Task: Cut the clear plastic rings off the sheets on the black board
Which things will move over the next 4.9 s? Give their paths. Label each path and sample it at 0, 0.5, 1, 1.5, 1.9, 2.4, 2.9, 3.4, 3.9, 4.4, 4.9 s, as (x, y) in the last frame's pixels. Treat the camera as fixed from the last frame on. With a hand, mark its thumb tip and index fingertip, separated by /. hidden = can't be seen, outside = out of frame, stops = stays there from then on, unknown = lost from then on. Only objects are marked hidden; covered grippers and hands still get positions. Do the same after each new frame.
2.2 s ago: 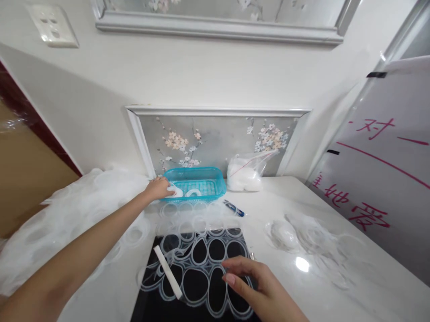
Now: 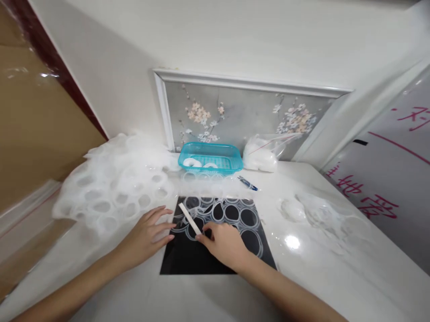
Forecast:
white-handled craft knife: (190, 220) (199, 240) (289, 282) (293, 311) (308, 312) (208, 239) (201, 242) (203, 243) (197, 248) (194, 291) (218, 221)
clear plastic sheet of rings: (215, 211) (215, 211) (215, 219) (216, 224) (219, 228) (220, 221) (222, 226) stops
left hand: (172, 235)/(177, 230) (173, 239)/(177, 226) (178, 250)/(164, 256) (173, 281)/(158, 280) (175, 266)/(177, 258) (180, 252)/(184, 225) (181, 255)/(185, 225) (181, 255)/(184, 224) (182, 256)/(186, 222) (183, 255)/(186, 217) (182, 262)/(183, 211)
right hand: (199, 236)/(203, 234) (205, 251)/(213, 260) (261, 245)/(255, 244) (262, 264)/(257, 264) (276, 265)/(266, 252) (190, 241)/(189, 236) (187, 248)/(185, 245) (188, 249)/(186, 244) (184, 248)/(179, 244) (183, 267)/(175, 261) (202, 206)/(196, 205)

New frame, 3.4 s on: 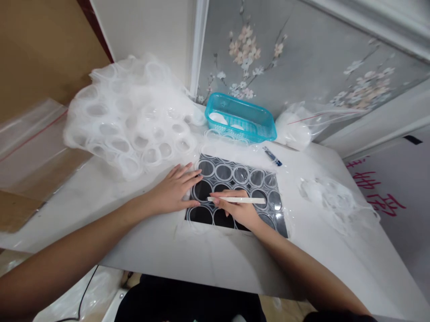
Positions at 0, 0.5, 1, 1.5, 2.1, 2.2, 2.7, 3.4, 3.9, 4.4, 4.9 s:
white-handled craft knife: (237, 199) (230, 203) (225, 236) (259, 181) (286, 192) (271, 199) (259, 200) (254, 206) (323, 167) (278, 208) (276, 216)
left hand: (201, 205)/(202, 178) (202, 205)/(205, 177) (202, 204)/(206, 172) (201, 210)/(204, 165) (200, 209)/(207, 166) (201, 209)/(210, 168) (222, 206)/(222, 174) (222, 208)/(225, 174) (221, 208)/(230, 168) (244, 207)/(248, 177) (242, 207)/(246, 178)
right hand: (214, 201)/(209, 196) (210, 199)/(203, 195) (205, 214)/(196, 208) (235, 163)/(228, 162) (252, 180)/(246, 176) (244, 188)/(238, 184) (233, 197)/(228, 193) (229, 203)/(223, 201) (288, 157)/(281, 152) (251, 202)/(245, 199) (249, 206)/(243, 202)

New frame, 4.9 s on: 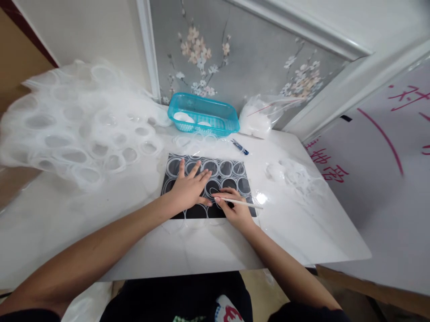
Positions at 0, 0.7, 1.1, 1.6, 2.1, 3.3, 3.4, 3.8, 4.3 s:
white-handled craft knife: (240, 202) (240, 202) (235, 210) (270, 167) (260, 196) (278, 182) (273, 191) stops
left hand: (213, 201)/(215, 173) (212, 203)/(212, 174) (213, 202)/(212, 174) (213, 203)/(215, 167) (229, 200)/(230, 174) (237, 200)/(240, 168) (243, 198)/(244, 170) stops
right hand: (217, 197)/(212, 195) (216, 198)/(211, 197) (213, 203)/(208, 201) (251, 157)/(244, 157) (238, 192)/(232, 191) (262, 175)/(254, 176) (256, 186)/(249, 186) (254, 188)/(248, 186) (253, 188)/(247, 188)

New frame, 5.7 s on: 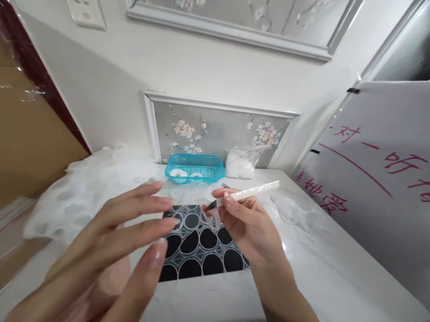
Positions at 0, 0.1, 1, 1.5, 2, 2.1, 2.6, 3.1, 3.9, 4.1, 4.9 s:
white-handled craft knife: (245, 194) (242, 195) (236, 208) (236, 214) (242, 228) (249, 223) (170, 251) stops
bundle of translucent plastic rings: (212, 220) (207, 223) (197, 237) (190, 235) (187, 245) (186, 240) (185, 238) (181, 242) (190, 244) (190, 246) (193, 254)
left hand: (154, 237)/(179, 217) (165, 240)/(193, 222) (172, 218)/(191, 215) (166, 211)/(181, 210) (163, 216)/(177, 218) (168, 217)/(179, 218) (163, 218)/(179, 222) (170, 225)/(176, 225) (183, 237)/(183, 238) (187, 235)/(187, 233) (191, 236)/(193, 256)
right hand: (224, 194)/(215, 196) (222, 196)/(214, 197) (216, 212)/(206, 213) (217, 220)/(210, 224) (219, 243)/(207, 242) (223, 238)/(210, 234) (193, 218)/(191, 227) (205, 233)/(194, 216) (192, 228)/(185, 223) (194, 232)/(186, 233) (206, 237)/(205, 250)

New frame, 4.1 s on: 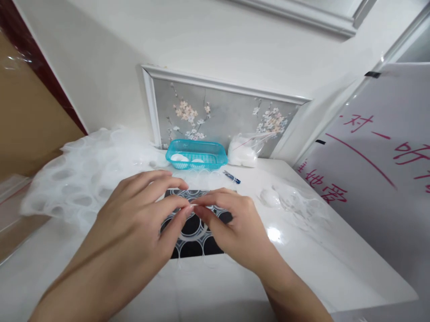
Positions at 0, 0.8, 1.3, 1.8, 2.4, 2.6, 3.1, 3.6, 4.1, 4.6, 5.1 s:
bundle of translucent plastic rings: (193, 222) (198, 227) (198, 226) (197, 226) (198, 230) (197, 230) (195, 217) (195, 218) (195, 219) (196, 221) (196, 217)
left hand: (191, 209)/(190, 209) (196, 209)/(198, 229) (194, 216)/(194, 233) (196, 219)/(196, 233) (199, 223)/(197, 238) (199, 225)/(197, 238) (196, 215)/(190, 224) (196, 211)/(194, 221) (198, 217)/(196, 227) (201, 215)/(203, 225) (198, 212)/(200, 222)
right hand: (197, 209)/(188, 210) (213, 210)/(212, 224) (212, 208)/(208, 220) (212, 207)/(201, 220) (208, 208)/(203, 225) (209, 208)/(203, 224) (201, 208)/(196, 208) (202, 219)/(201, 216) (204, 211)/(199, 218) (206, 204)/(202, 217) (207, 198)/(204, 212)

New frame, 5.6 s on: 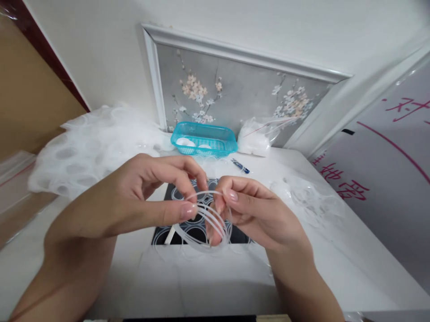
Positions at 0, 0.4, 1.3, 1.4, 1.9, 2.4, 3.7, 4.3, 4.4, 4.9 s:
bundle of translucent plastic rings: (204, 221) (204, 221) (201, 220) (201, 220) (201, 220) (201, 221) (200, 226) (194, 222) (192, 223) (191, 227)
left hand: (198, 209)/(194, 220) (199, 212)/(191, 223) (197, 209)/(191, 227) (199, 209)/(190, 228) (198, 216)/(192, 231) (196, 219)/(191, 232) (194, 219)/(189, 233) (177, 213)/(171, 227) (177, 216)/(171, 232) (175, 216)/(165, 230)
right hand: (223, 192)/(224, 212) (224, 195)/(223, 217) (216, 218)/(210, 213) (217, 217)/(212, 215) (216, 209)/(215, 215) (216, 211)/(219, 220) (213, 216)/(215, 205) (218, 208)/(215, 196) (217, 209)/(214, 195) (212, 216)/(208, 215)

